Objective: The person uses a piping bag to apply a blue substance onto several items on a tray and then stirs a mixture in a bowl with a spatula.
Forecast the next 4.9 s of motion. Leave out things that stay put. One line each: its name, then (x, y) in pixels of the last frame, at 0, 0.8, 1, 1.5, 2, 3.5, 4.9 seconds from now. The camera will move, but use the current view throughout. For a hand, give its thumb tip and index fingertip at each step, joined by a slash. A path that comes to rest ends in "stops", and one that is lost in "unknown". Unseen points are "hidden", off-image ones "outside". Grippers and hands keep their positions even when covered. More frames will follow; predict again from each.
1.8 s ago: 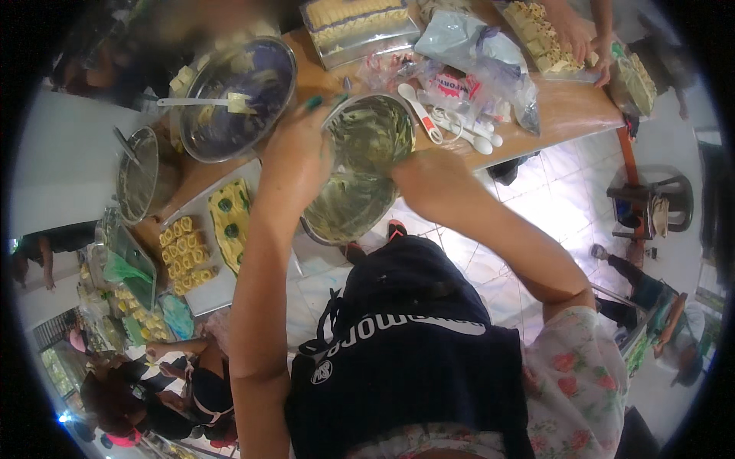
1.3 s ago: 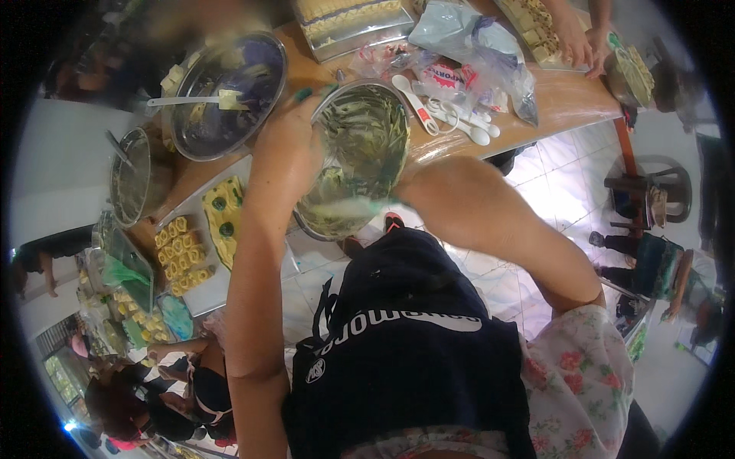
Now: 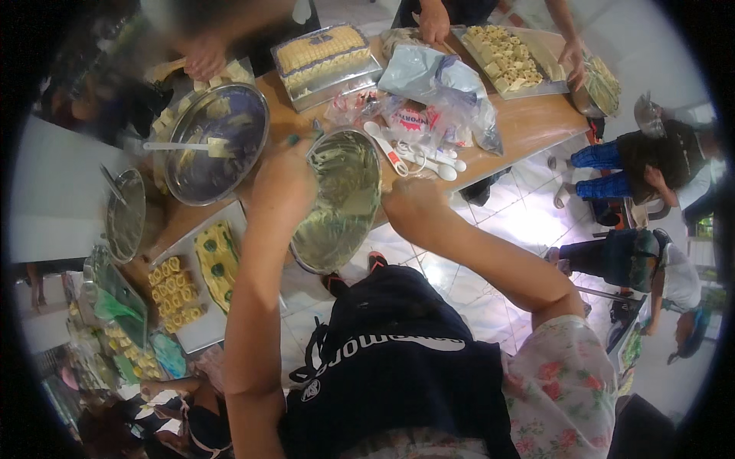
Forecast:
steel mixing bowl with pale green frosting: (336, 201) (331, 199) (324, 203) (334, 213) (344, 199) (339, 202) (339, 185)
white spatula with green frosting: (373, 203) (354, 205) (358, 209) (358, 257) (369, 213) (349, 233) (368, 174)
left hand: (301, 166)/(310, 141) (295, 166)/(304, 140) (285, 175)/(295, 146) (282, 207)/(279, 182) (286, 209)/(279, 184) (281, 218)/(274, 201) (309, 137)/(317, 116)
right hand: (400, 202)/(401, 199) (373, 206)/(370, 200) (380, 215)/(376, 210) (382, 254)/(375, 250) (395, 236)/(392, 233) (364, 251)/(366, 247) (366, 179)/(363, 161)

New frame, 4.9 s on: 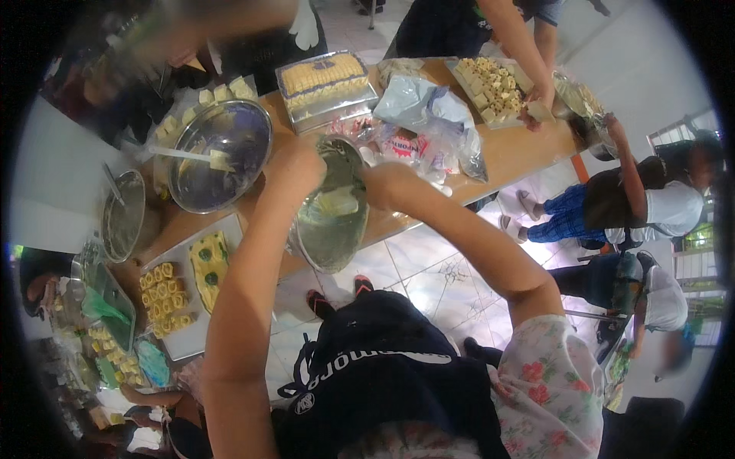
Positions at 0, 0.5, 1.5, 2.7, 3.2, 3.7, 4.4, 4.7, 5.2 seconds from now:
steel mixing bowl with pale green frosting: (332, 204) (328, 206) (331, 209) (333, 214) (307, 218) (299, 221) (312, 214) stops
white spatula with green frosting: (359, 195) (329, 212) (360, 169) (361, 237) hidden hidden (337, 202) (297, 213) (292, 220)
left hand: (307, 157)/(315, 138) (307, 162)/(318, 139) (314, 165)/(321, 150) (322, 170)/(331, 151) (326, 170)/(327, 156) (323, 177)/(326, 162) (280, 183)/(294, 158) (266, 187)/(272, 165) (265, 184)/(271, 161)
right hand: (358, 200)/(355, 183) (324, 212)/(328, 211) (359, 180)/(359, 167) (370, 226)/(370, 220) (350, 222)/(350, 212) (353, 214)/(348, 195) (338, 196)/(339, 187) (304, 221)/(298, 210) (297, 229)/(295, 216)

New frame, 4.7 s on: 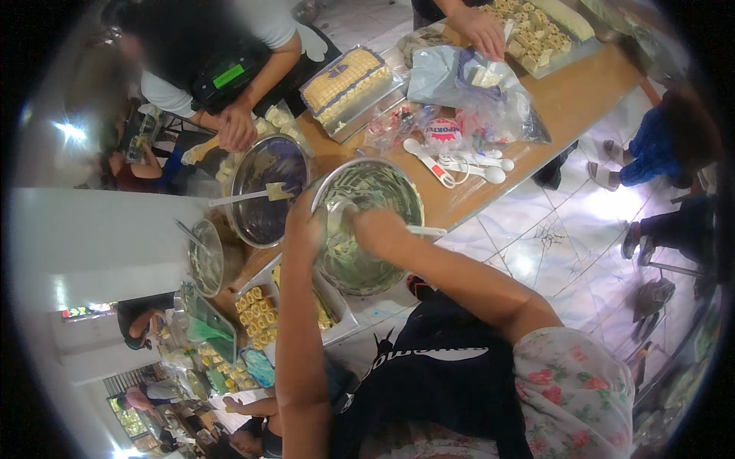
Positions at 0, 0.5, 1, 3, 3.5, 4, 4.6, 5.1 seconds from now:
steel mixing bowl with pale green frosting: (366, 226) (365, 223) (371, 219) (388, 232) (397, 231) (390, 233) stops
white spatula with green frosting: (362, 220) (356, 230) (359, 205) (382, 192) (403, 204) (414, 228) (411, 197) (407, 220)
left hand: (319, 209)/(320, 186) (315, 208)/(317, 184) (317, 210)/(317, 185) (341, 238)/(336, 210) (334, 220)/(336, 207) (329, 225)/(331, 213) (333, 230)/(334, 214) (336, 231)/(337, 212)
right hand: (368, 228)/(363, 216) (362, 238)/(358, 225) (369, 218)/(367, 206) (383, 192)/(370, 187) (388, 215)/(388, 210) (396, 250)/(386, 245) (387, 234)/(375, 233) (389, 247)/(385, 244)

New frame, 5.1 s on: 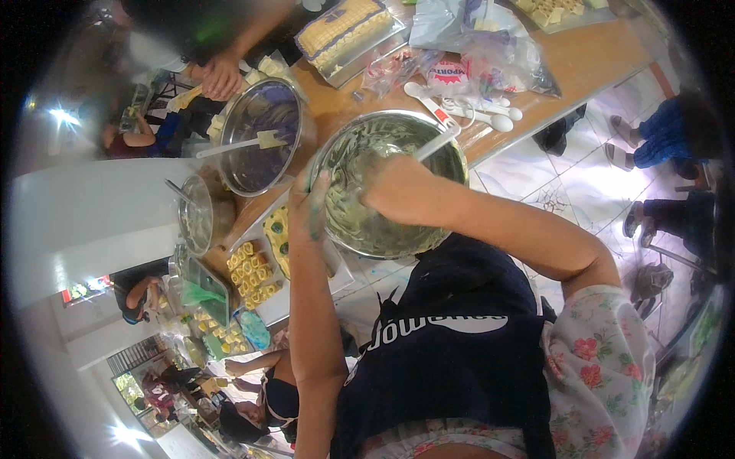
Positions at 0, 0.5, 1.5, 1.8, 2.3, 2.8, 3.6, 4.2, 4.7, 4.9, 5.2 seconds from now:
steel mixing bowl with pale green frosting: (388, 185) (391, 188) (377, 187) (380, 191) (379, 192) (373, 193) (387, 185) (384, 183) (389, 180) (388, 180) (383, 174)
white spatula with green frosting: (404, 164) (414, 183) (369, 179) (406, 188) (402, 181) (392, 181) (373, 208) (389, 188) (397, 184) (369, 190) (400, 176)
left hand: (326, 176)/(328, 157) (351, 176)/(345, 162) (335, 187)/(326, 167) (344, 186)/(336, 164) (349, 191)/(337, 167) (341, 192)/(334, 170) (357, 159)/(353, 139) (342, 160)/(342, 139) (354, 155)/(352, 135) (356, 154)/(353, 135) (339, 148)/(339, 133)
right hand: (384, 194)/(380, 191) (404, 190)/(415, 177) (377, 194)/(382, 178) (398, 191)/(399, 176) (396, 183)/(402, 166) (388, 190)/(398, 172) (371, 196)/(373, 185) (379, 191)/(387, 177) (375, 187)/(383, 179) (358, 189)/(366, 178) (397, 179)/(402, 172)

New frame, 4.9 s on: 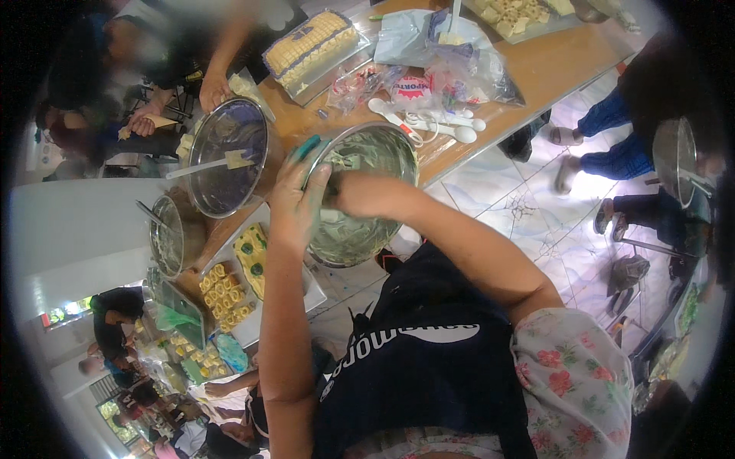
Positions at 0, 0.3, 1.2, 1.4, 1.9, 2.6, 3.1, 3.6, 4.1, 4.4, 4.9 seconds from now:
steel mixing bowl with pale green frosting: (358, 194) (352, 189) (350, 189) (348, 185) (344, 190) (342, 166) (340, 154) (341, 152) (341, 151) (340, 152) (344, 159)
white spatula with green frosting: (339, 204) (369, 190) (349, 203) (385, 148) (365, 183) (337, 117) (374, 153) (356, 145) (351, 145) (351, 114) (369, 128)
left hand: (326, 169)/(323, 150) (310, 163)/(308, 148) (308, 166)/(304, 148) (311, 164)/(308, 147) (307, 169)/(303, 146) (300, 146)/(296, 125) (289, 148)/(283, 134) (294, 142)/(285, 132) (290, 125)/(293, 126) (289, 125)/(292, 124) (303, 128)/(303, 126)
right hand: (328, 204)/(335, 193) (366, 193)/(371, 186) (354, 205)/(355, 196) (361, 164)/(359, 151) (371, 194)/(365, 183) (345, 131)/(329, 116) (369, 155)/(356, 152) (355, 147)/(349, 148) (360, 146)/(350, 147) (354, 123)/(338, 121) (355, 139)/(349, 138)

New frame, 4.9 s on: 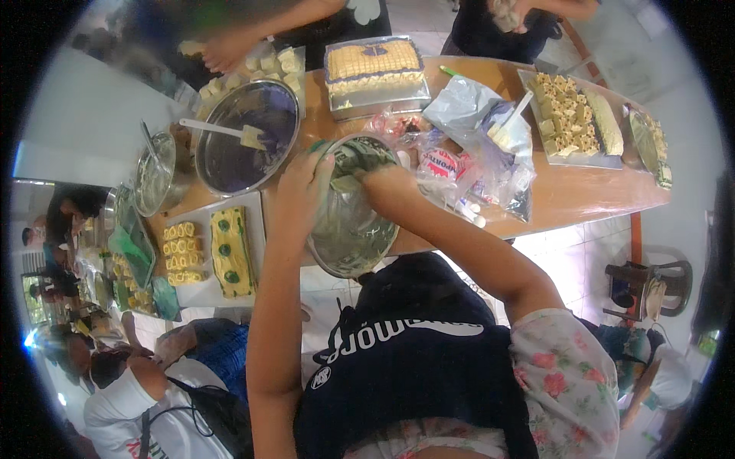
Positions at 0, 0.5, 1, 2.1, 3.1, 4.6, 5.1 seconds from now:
steel mixing bowl with pale green frosting: (351, 207) (357, 214) (347, 222) (331, 234) (347, 237) (333, 233) (334, 228)
white spatula with green frosting: (385, 179) (383, 213) (378, 213) (387, 248) (386, 274) (342, 256) (341, 243)
left hand: (329, 161)/(329, 154) (329, 178)/(329, 161) (319, 194)/(317, 171) (322, 204)/(327, 180) (318, 217)/(319, 191) (267, 228)/(279, 214) (263, 230)/(277, 219)
right hand: (368, 183)/(363, 178) (368, 215)/(362, 210) (384, 224)/(377, 217) (365, 255)/(366, 248) (370, 277)/(369, 269) (316, 255)/(315, 247) (314, 236)/(318, 230)

